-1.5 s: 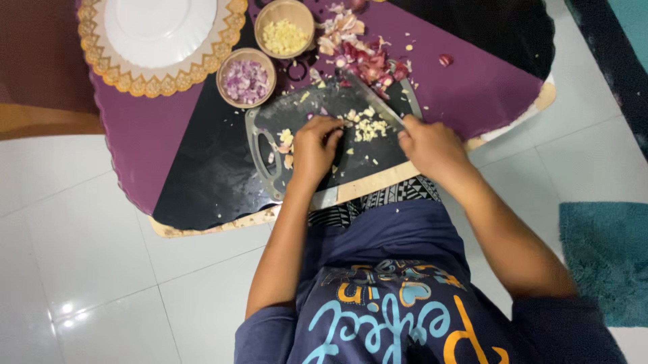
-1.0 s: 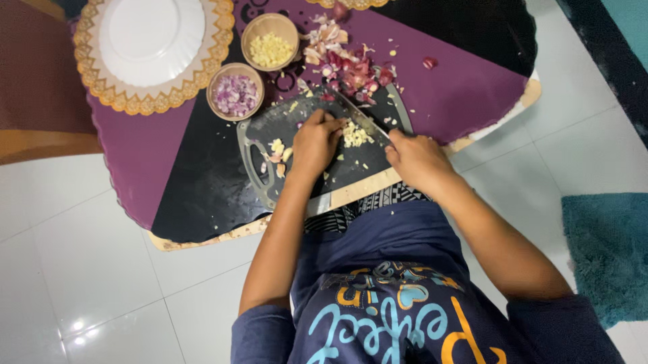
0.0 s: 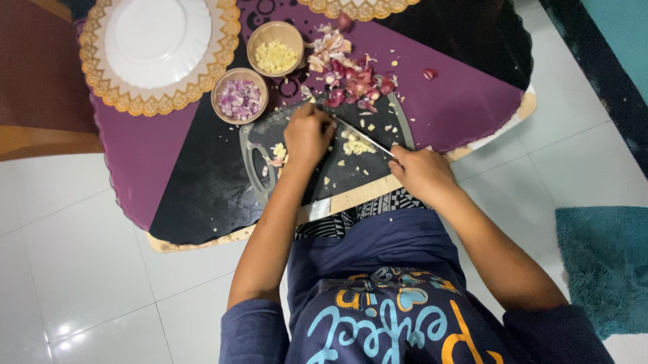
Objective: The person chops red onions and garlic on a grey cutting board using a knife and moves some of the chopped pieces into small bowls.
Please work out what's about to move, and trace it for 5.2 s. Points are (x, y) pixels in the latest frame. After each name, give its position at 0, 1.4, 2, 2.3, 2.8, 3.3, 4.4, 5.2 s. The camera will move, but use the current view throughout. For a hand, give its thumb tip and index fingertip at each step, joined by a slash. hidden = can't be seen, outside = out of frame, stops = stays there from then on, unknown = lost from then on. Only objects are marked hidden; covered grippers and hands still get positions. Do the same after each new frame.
kitchen knife with black handle: (383, 150) (393, 156) (382, 188) (377, 188) (373, 157) (337, 96) (386, 163) (397, 165)
pile of chopped garlic: (355, 146) (353, 154) (348, 159) (346, 156) (337, 122) hidden hidden hidden
small garlic piece: hidden hidden hidden hidden hidden hidden (295, 160) (344, 156)
left hand: (333, 125)/(331, 120) (355, 163)/(344, 139) (354, 174)/(342, 146) (352, 164)/(343, 147) (306, 125)/(304, 122) (304, 49)/(287, 31) (292, 165)/(285, 156) (347, 165)/(345, 149)
right hand: (391, 165)/(396, 161) (403, 171)/(405, 170) (379, 194)/(382, 202) (379, 197)/(380, 204) (376, 163)/(378, 175) (331, 98)/(336, 106) (398, 174)/(407, 175) (401, 178)/(405, 179)

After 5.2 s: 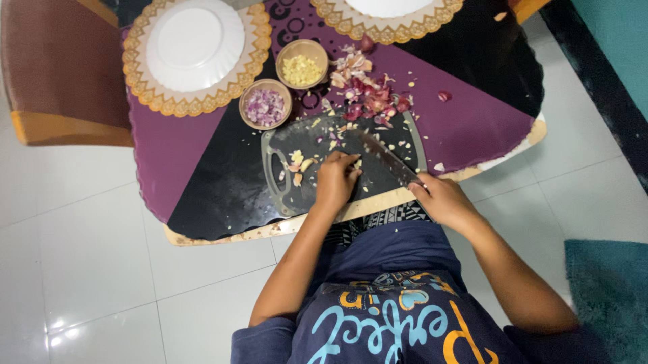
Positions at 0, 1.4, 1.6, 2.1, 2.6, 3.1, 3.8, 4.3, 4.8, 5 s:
kitchen knife with black handle: (407, 176) (387, 182) (383, 176) (389, 196) (369, 133) (355, 89) (371, 196) (389, 164) (386, 189) (381, 193)
small garlic piece: (356, 164) (360, 165) (362, 169) (359, 169) (332, 96) hidden hidden hidden hidden hidden
peeled garlic cloves: (301, 161) (301, 161) (301, 161) (301, 161) (301, 161) (301, 161) (315, 160) (320, 167) (327, 167) (326, 165)
left hand: (359, 173)/(358, 157) (357, 165)/(358, 160) (360, 168)/(358, 163) (363, 172)/(357, 157) (333, 97)/(330, 91) (326, 63)/(313, 39) (316, 171)/(309, 159) (326, 181)/(321, 161) (331, 179)/(327, 159) (332, 176)/(322, 157)
right hand: (410, 188)/(414, 190) (393, 195)/(400, 195) (385, 187)/(394, 188) (390, 204)/(390, 212) (368, 136)/(369, 146) (351, 90)/(351, 100) (371, 202)/(379, 202) (386, 187)/(393, 189) (391, 198)/(398, 195) (386, 202)/(392, 199)

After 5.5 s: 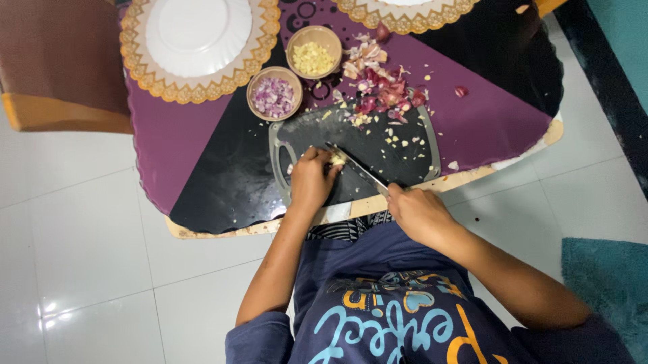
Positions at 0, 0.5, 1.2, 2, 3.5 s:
kitchen knife with black handle: (382, 187) (404, 151) (371, 179) (356, 145) (385, 152)
peeled garlic cloves: (337, 160) (336, 162) (340, 155) (338, 139) (339, 146)
left hand: (339, 167)/(332, 155) (340, 168)/(336, 152) (342, 160)/(339, 155) (340, 142)/(335, 139) (337, 147)/(336, 141)
right hand: (390, 200)/(395, 199) (406, 169)/(410, 166) (388, 193)/(387, 187) (360, 159)/(366, 158) (380, 160)/(393, 154)

